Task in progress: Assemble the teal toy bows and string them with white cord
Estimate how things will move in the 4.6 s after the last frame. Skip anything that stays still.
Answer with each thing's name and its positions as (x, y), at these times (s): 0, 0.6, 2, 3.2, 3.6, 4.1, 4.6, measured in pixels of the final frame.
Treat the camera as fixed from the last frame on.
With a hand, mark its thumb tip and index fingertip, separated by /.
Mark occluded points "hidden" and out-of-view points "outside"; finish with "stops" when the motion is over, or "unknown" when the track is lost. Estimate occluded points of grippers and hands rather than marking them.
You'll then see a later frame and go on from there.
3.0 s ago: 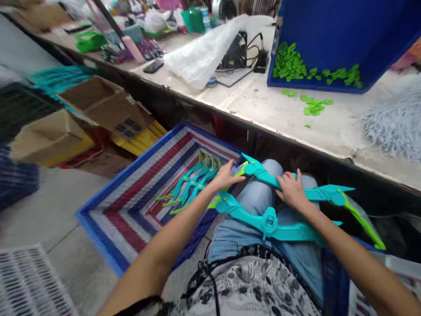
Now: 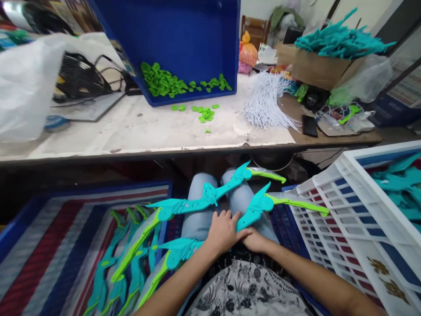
teal toy bow with green tips: (209, 197) (212, 191) (224, 190) hidden hidden hidden (225, 191)
teal toy bow with green tips: (227, 233) (210, 206) stops
large blue plastic bin: (176, 46) (176, 46) (176, 46) (163, 24) (162, 28) (162, 24) (175, 43)
pile of green plastic caps: (170, 83) (170, 83) (170, 83) (160, 71) (167, 93) (166, 108) (174, 113)
left hand: (247, 224)/(238, 211) (209, 200)/(215, 184) (220, 200)/(224, 180) (135, 75)/(127, 69) (130, 79)/(125, 78) (133, 65)/(126, 61) unknown
right hand: (232, 240)/(226, 237) (224, 151)/(222, 151) (196, 108)/(198, 104) (235, 59)/(239, 53) (237, 67)/(243, 64) (216, 93)/(221, 93) (197, 105)/(197, 103)

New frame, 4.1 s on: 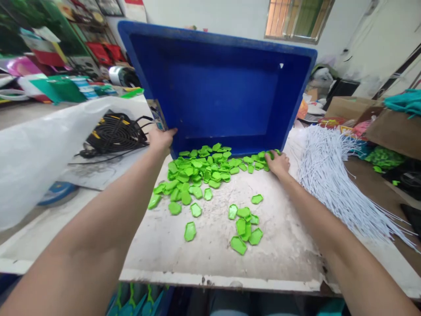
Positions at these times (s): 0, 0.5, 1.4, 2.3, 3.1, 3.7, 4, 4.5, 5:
large blue plastic bin: (222, 90) (230, 107) stops
pile of green plastic caps: (201, 171) (209, 177) (220, 192) stops
green plastic cap: hidden hidden (272, 254) (296, 272) (291, 266) outside outside hidden hidden
right hand: (264, 155)/(269, 153) (240, 173)/(240, 167) (271, 254)/(268, 254) (297, 289)/(292, 268) (298, 273)/(286, 262) outside outside outside (243, 252)/(238, 242)

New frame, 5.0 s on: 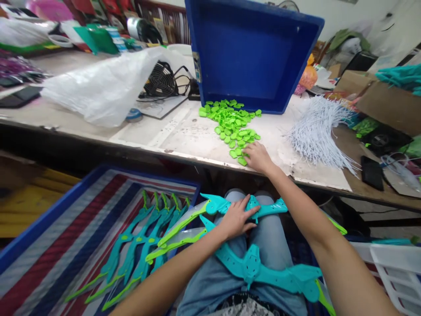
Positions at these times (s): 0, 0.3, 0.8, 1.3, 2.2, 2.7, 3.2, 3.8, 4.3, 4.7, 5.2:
teal toy bow with green tips: (251, 265) (251, 265) (251, 265) (251, 265) (251, 265) (251, 265) (250, 269) (252, 250) (252, 249) (251, 249) (245, 252)
green plastic cap: hidden (250, 149) (270, 168) (259, 207) (253, 209) stops
green plastic cap: hidden hidden hidden hidden hidden (240, 157) (268, 163) (256, 251) (253, 257) (253, 259) hidden
left hand: (254, 226)/(260, 206) (254, 224)/(259, 205) (257, 221)/(252, 189) (257, 202)/(259, 200) (255, 204)/(254, 202) (258, 227)/(258, 219) (245, 294)/(259, 252) (257, 241)/(250, 246) (257, 253)/(248, 245) (257, 255)/(252, 245) (242, 278)/(253, 261)
right hand: (245, 156)/(242, 154) (251, 149)/(249, 148) (271, 164)/(271, 162) (258, 211)/(256, 205) (251, 214)/(250, 197) (243, 159)/(238, 154) (269, 165)/(266, 163) (259, 256)/(253, 249) (254, 257)/(253, 239) (252, 263)/(252, 240) (251, 154)/(249, 152)

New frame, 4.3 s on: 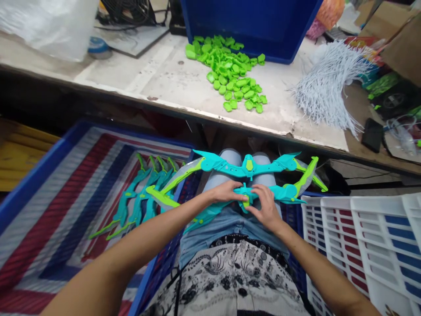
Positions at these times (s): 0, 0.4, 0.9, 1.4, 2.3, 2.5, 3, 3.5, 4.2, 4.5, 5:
teal toy bow with green tips: (249, 168) (249, 168) (249, 168) (249, 168) (249, 168) (249, 168) (249, 168) (245, 166) (241, 164) (237, 165) (237, 165)
teal toy bow with green tips: (245, 197) (244, 197) (239, 200) (241, 200) (239, 198) (239, 198) (238, 197) (238, 201) stops
green plastic cap: (249, 164) (249, 164) (249, 164) (249, 164) (249, 164) (249, 164) (249, 164) (246, 163) (242, 162) stops
green plastic cap: hidden hidden (249, 101) (277, 121) (240, 200) (240, 201) (237, 200) stops
white cord: hidden hidden hidden hidden hidden hidden hidden hidden (322, 180) (321, 172) (316, 174)
left hand: (249, 199)/(242, 195) (250, 201)/(246, 195) (235, 219)/(245, 206) (247, 175)/(247, 171) (247, 191)/(242, 195) (244, 197)/(241, 196) (243, 197)/(243, 195) (248, 179)/(251, 168) (254, 179)/(257, 169) (298, 230)/(299, 233) (310, 225)/(314, 227)
right hand: (247, 204)/(247, 190) (245, 208)/(246, 191) (250, 107)/(248, 105) (280, 124)/(280, 130) (239, 208)/(235, 201) (239, 205)/(238, 201) (235, 208)/(236, 188) (317, 118)/(318, 120) (327, 218)/(324, 220) (333, 232)/(331, 235) (329, 229)/(324, 229)

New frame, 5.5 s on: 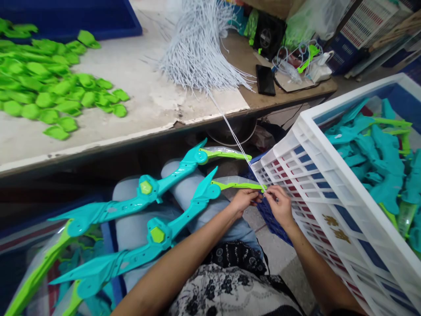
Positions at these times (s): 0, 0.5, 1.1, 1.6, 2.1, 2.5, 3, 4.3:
teal toy bow with green tips: (158, 236) (158, 236) (158, 236) (149, 240) (156, 239) (159, 254) stops
green plastic cap: (157, 234) (157, 235) (157, 235) (149, 239) (156, 238) hidden hidden hidden
white cord: (239, 149) (236, 152) (236, 152) (233, 213) (208, 234) stops
left hand: (259, 194)/(263, 194) (261, 194)/(263, 194) (267, 191)/(263, 195) (196, 236)/(190, 249) (124, 293)/(136, 276) (173, 238)/(176, 234) (229, 174)/(234, 175) (250, 168)/(249, 172)
right hand: (267, 192)/(265, 193) (268, 190)/(265, 192) (265, 190)/(264, 190) (260, 192)/(262, 192) (265, 186)/(270, 186) (254, 163)/(253, 164) (252, 163)/(250, 166) (249, 167)/(247, 169)

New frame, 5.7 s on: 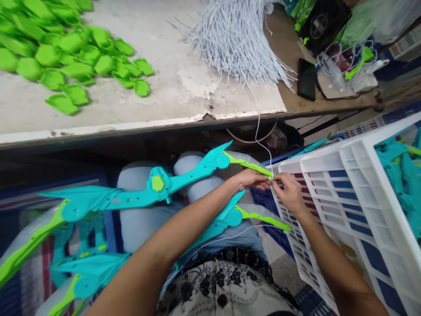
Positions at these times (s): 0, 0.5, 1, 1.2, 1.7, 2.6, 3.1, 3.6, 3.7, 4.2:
teal toy bow with green tips: (159, 185) (159, 185) (158, 185) (158, 185) (158, 187) (158, 186) (159, 185) (166, 186) (166, 184) (174, 178)
white cord: (257, 132) (255, 133) (255, 133) (254, 134) (255, 135) (251, 134) (259, 147) (164, 202) (146, 209) (167, 257)
left hand: (272, 179)/(270, 181) (275, 180)/(271, 180) (274, 178)/(271, 179) (272, 178)/(271, 179) (272, 181)/(271, 180) (273, 182)/(270, 183) (260, 186)/(251, 191) outside outside (6, 303)/(67, 258)
right hand: (275, 180)/(272, 182) (274, 177)/(272, 177) (272, 178)/(270, 179) (273, 177)/(271, 177) (272, 180)/(266, 177) (269, 182)/(267, 175) (271, 181)/(271, 173) (272, 177)/(276, 163) (273, 176)/(275, 163) (137, 214)/(122, 201)

